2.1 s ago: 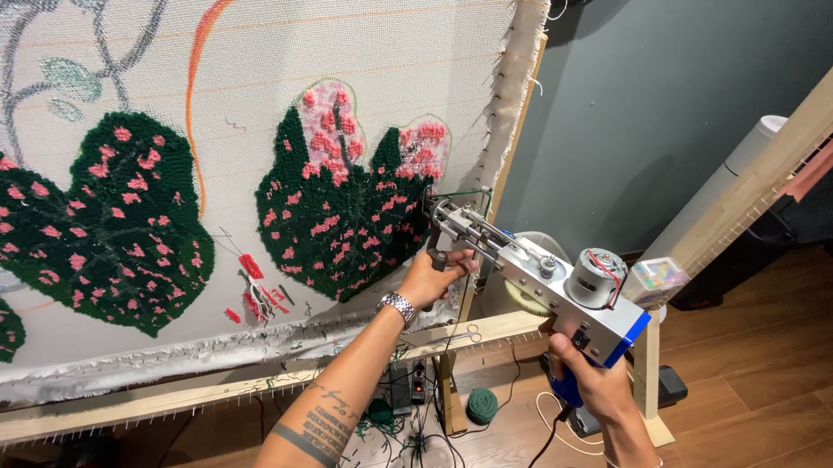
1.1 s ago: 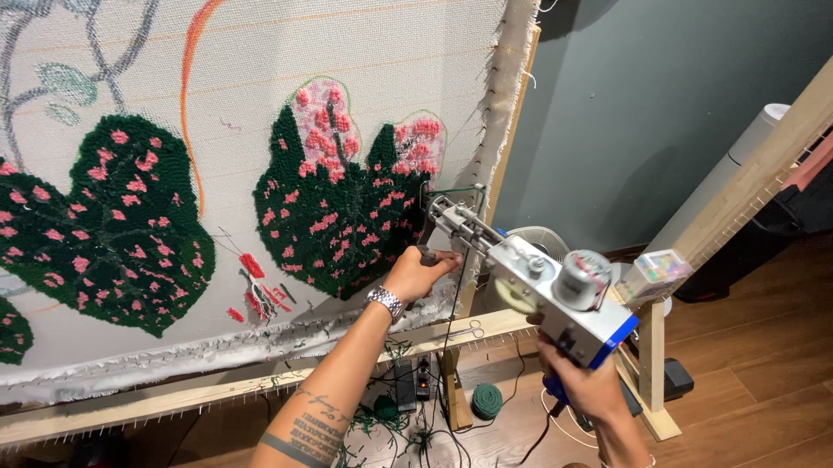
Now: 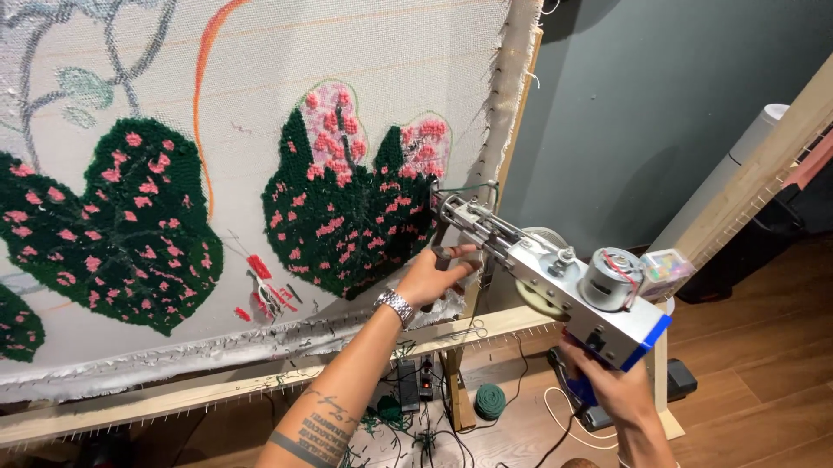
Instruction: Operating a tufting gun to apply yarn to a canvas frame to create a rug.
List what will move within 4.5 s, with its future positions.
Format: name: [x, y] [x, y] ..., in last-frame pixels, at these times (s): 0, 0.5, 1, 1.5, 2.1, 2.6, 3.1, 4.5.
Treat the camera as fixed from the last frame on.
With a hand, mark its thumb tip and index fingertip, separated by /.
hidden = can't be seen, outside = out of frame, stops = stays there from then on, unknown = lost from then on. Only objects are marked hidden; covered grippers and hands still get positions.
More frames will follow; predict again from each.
silver and blue tufting gun: [566, 289] [591, 286] [615, 290] [608, 293] [582, 289] [570, 282] [567, 280] [550, 280]
dark green yarn strand: [469, 189] [484, 176] [503, 172] [500, 185] [476, 195] [473, 197] [471, 194] [463, 188]
left hand: [469, 264]/[475, 252] [488, 259]/[501, 260] [432, 210]/[449, 221] [426, 207]/[431, 211] [484, 277]/[487, 256] [482, 281]/[480, 284] [479, 283]/[470, 283] [455, 255]/[453, 260]
right hand: [568, 350]/[569, 335] [594, 350]/[599, 341] [615, 354]/[615, 337] [611, 358]/[610, 345] [585, 354]/[590, 345] [576, 347]/[582, 341] [572, 344]/[574, 334] [547, 343]/[547, 334]

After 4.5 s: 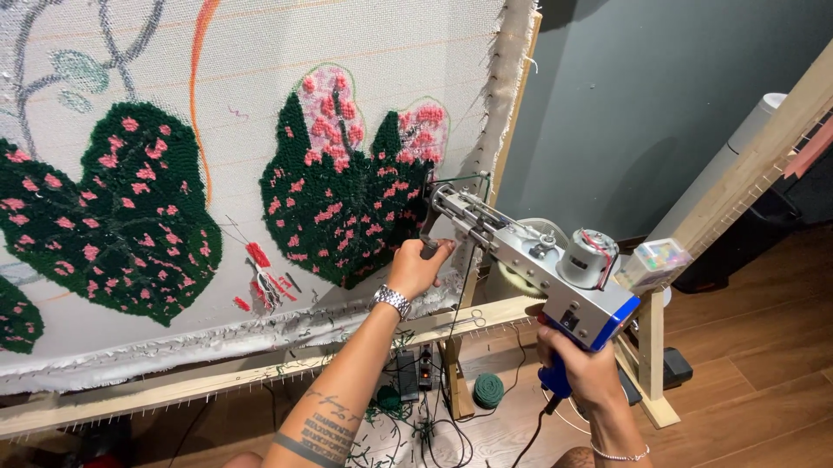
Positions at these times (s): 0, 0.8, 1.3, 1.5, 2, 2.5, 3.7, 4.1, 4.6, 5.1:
silver and blue tufting gun: [547, 270] [547, 267] [550, 259] [554, 257] [561, 255] [589, 262] [622, 279] [620, 282] stops
dark green yarn strand: [459, 178] [456, 177] [458, 170] [462, 169] [464, 161] [479, 169] [492, 171] [448, 176] [447, 186] [447, 192]
left hand: [451, 246]/[450, 251] [450, 244]/[449, 254] [454, 236]/[447, 252] [455, 235]/[449, 253] [459, 232]/[459, 237] [487, 248]/[501, 244] [430, 202]/[437, 209] [424, 180]/[432, 168] [423, 173]/[437, 170] [429, 171]/[432, 178]
right hand: [543, 332]/[544, 324] [549, 329]/[548, 319] [556, 324]/[551, 311] [557, 322]/[554, 309] [564, 322]/[560, 309] [602, 334]/[602, 317] [641, 354]/[637, 335] [638, 357]/[632, 332] [642, 360]/[625, 334] [646, 364]/[631, 323]

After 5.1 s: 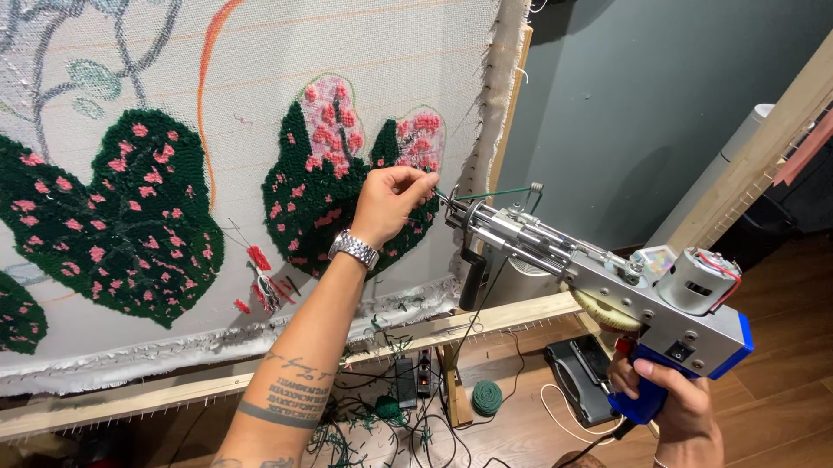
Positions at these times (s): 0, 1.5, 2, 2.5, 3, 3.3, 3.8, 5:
silver and blue tufting gun: [617, 290] [599, 275] [606, 276] [583, 267] [573, 261] [574, 262] [567, 266] [549, 268]
dark green yarn strand: [449, 198] [471, 186] [478, 184] [476, 188] [472, 189] [472, 189] [471, 194] [465, 187]
left hand: [432, 178]/[434, 184] [492, 267]/[494, 258] [486, 278]/[498, 279] [486, 280]/[486, 283] [486, 276]/[490, 275] [487, 275]/[489, 273] [485, 279]/[490, 279] [479, 253]/[473, 251]
right hand: [645, 364]/[629, 325] [621, 346]/[597, 331] [632, 350]/[606, 322] [611, 340]/[602, 320] [596, 331]/[586, 313] [600, 332]/[593, 318] [593, 334]/[581, 317] [560, 337]/[558, 329]

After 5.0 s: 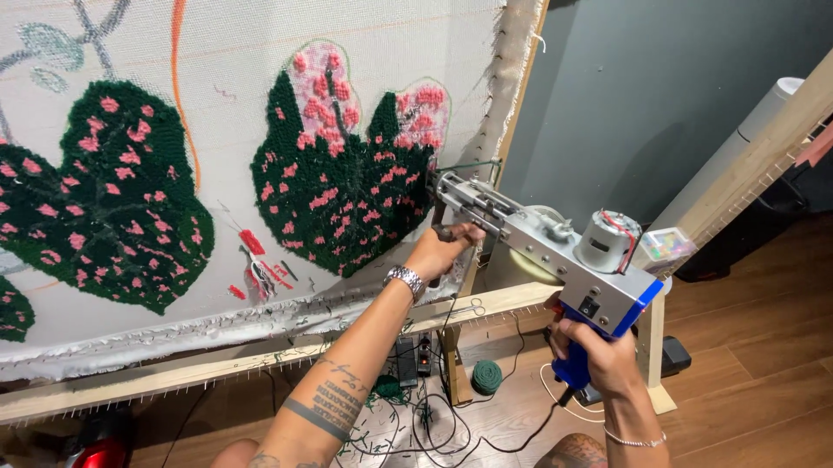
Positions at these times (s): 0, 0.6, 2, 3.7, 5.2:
silver and blue tufting gun: [553, 252] [562, 247] [620, 210] [396, 238] [533, 194]
dark green yarn strand: [466, 165] [464, 152] [443, 95] [205, 203] [391, 154]
left hand: [480, 235]/[474, 233] [483, 232]/[471, 226] [463, 209]/[485, 196] [297, 265]/[299, 268] [430, 221]/[435, 211]
right hand: [563, 325]/[562, 316] [570, 321]/[562, 304] [702, 324]/[636, 274] [691, 32]/[672, 15] [580, 236]/[541, 236]

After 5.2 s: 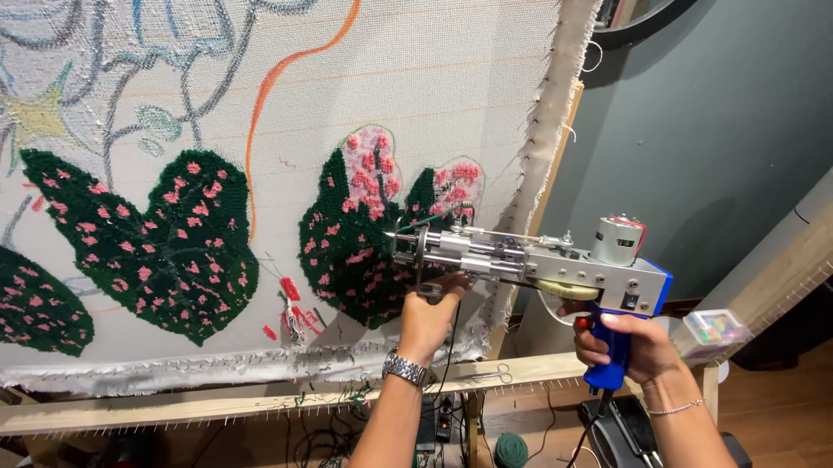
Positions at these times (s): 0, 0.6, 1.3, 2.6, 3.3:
silver and blue tufting gun: [562, 270] [612, 296] [622, 318] [603, 322] [586, 324]
dark green yarn strand: [427, 221] [482, 226] [504, 235] [499, 232] [494, 231]
left hand: [459, 287]/[464, 277] [497, 306]/[501, 305] [522, 313]/[525, 313] [510, 304]/[511, 311] [486, 298]/[488, 302]
right hand: [609, 318]/[569, 313] [655, 361]/[632, 346] [655, 381]/[640, 368] [616, 390]/[616, 378] [596, 396]/[599, 391]

